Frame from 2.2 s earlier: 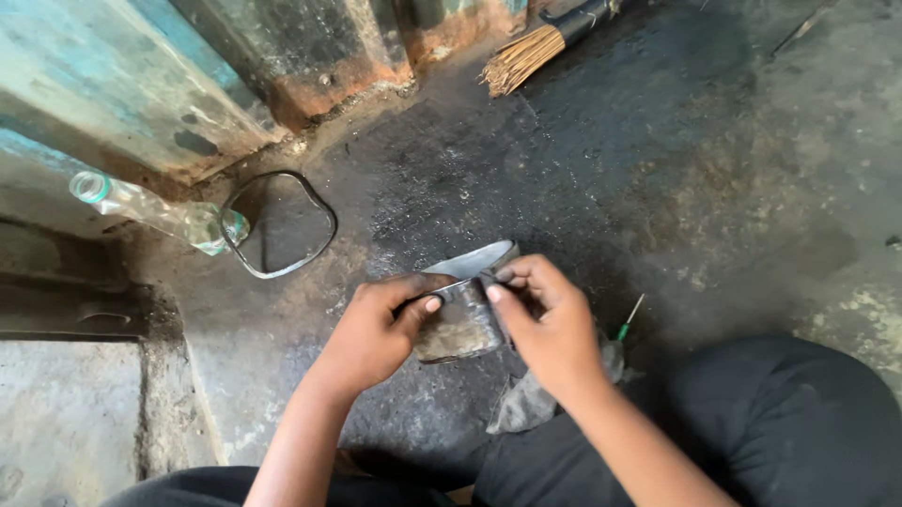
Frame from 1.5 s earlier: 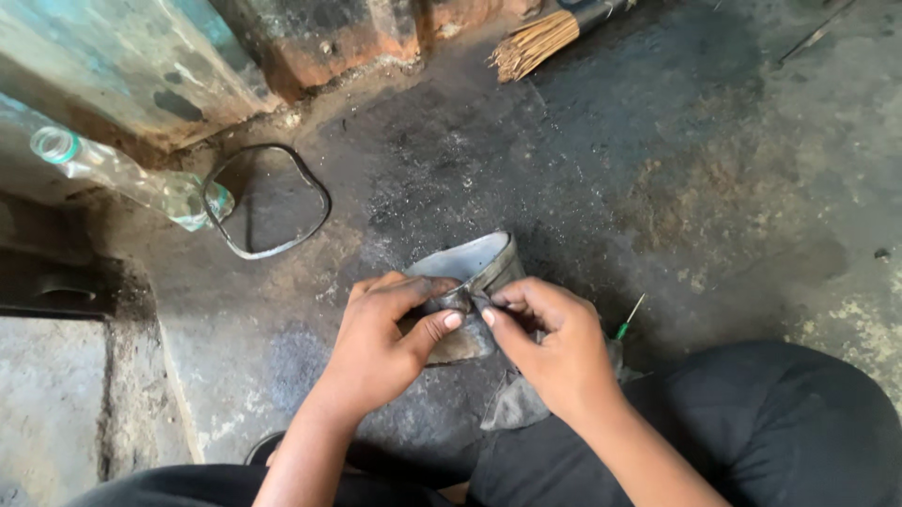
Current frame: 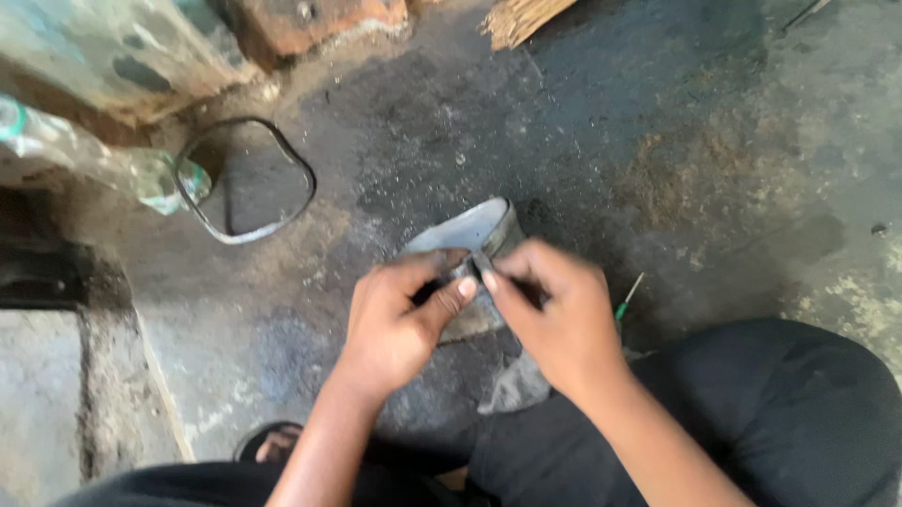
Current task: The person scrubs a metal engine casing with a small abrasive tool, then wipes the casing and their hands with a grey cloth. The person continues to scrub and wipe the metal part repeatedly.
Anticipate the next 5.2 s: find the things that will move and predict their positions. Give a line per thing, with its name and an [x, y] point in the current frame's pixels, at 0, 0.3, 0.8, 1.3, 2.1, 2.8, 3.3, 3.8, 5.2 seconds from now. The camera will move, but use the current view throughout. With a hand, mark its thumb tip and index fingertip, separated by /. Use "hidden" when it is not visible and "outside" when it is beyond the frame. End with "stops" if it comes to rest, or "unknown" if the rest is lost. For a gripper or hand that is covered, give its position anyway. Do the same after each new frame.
grey cloth: [519, 383] [518, 382] [521, 382] [534, 367] [537, 367] [517, 382] [549, 353] [523, 380] [521, 378]
right hand: [495, 283]/[504, 286] [492, 279]/[506, 287] [491, 267]/[501, 275] [530, 248]/[530, 242] [514, 253]/[533, 267] [498, 272]/[508, 289] [566, 246]/[562, 248] [496, 276]/[502, 269] [503, 251]/[507, 240]

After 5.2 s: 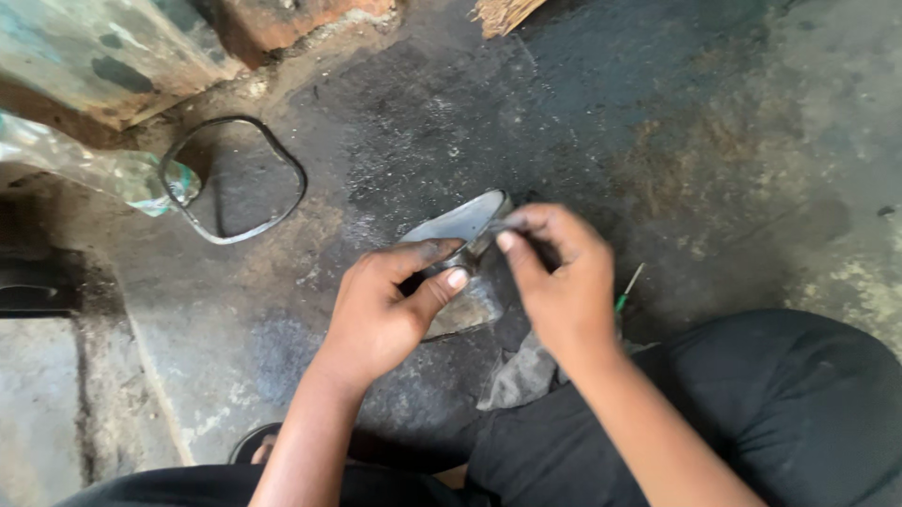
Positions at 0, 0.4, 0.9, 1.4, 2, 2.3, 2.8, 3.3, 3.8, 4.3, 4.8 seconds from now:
grey cloth: [521, 373] [521, 377] [539, 369] [516, 381] [530, 372] [525, 375] [526, 373] [519, 378] [520, 376] [522, 374] [526, 371]
left hand: [461, 278]/[455, 251] [469, 278]/[461, 245] [468, 280]/[458, 253] [471, 280]/[465, 248] [479, 277]/[463, 248] [490, 290]/[471, 262] [487, 279]/[471, 252] [481, 280]/[463, 259] [475, 271]/[459, 252] [478, 272]/[459, 254] [490, 281]/[466, 258]
right hand: [501, 242]/[505, 231] [496, 250]/[501, 238] [516, 218]/[522, 216] [501, 246]/[512, 242] [498, 254]/[504, 243] [498, 246]/[510, 249] [512, 262]/[525, 273] [504, 247]/[515, 258] [501, 250]/[514, 263] [501, 239]/[512, 253] [505, 244]/[519, 257]

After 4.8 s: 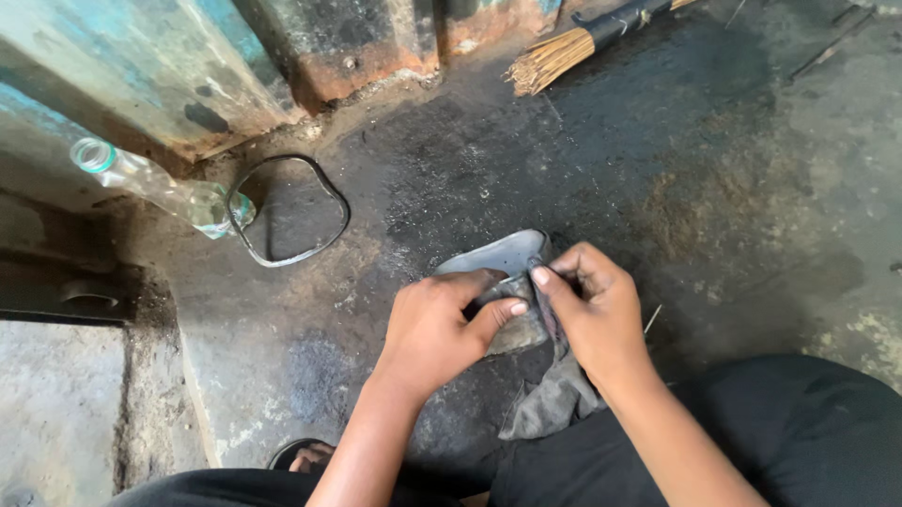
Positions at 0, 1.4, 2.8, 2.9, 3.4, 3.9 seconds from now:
grey cloth: [554, 394] [554, 393] [547, 398] [542, 403] [563, 388] [554, 416]
left hand: [524, 307]/[501, 285] [536, 315]/[504, 304] [500, 296]/[457, 312] [497, 298]/[457, 313] [495, 294]/[457, 308] [499, 295]/[466, 303]
right hand: [536, 275]/[548, 287] [547, 268]/[561, 285] [533, 295]/[538, 291] [529, 302]/[534, 295] [555, 280]/[565, 285] [532, 276]/[551, 280]

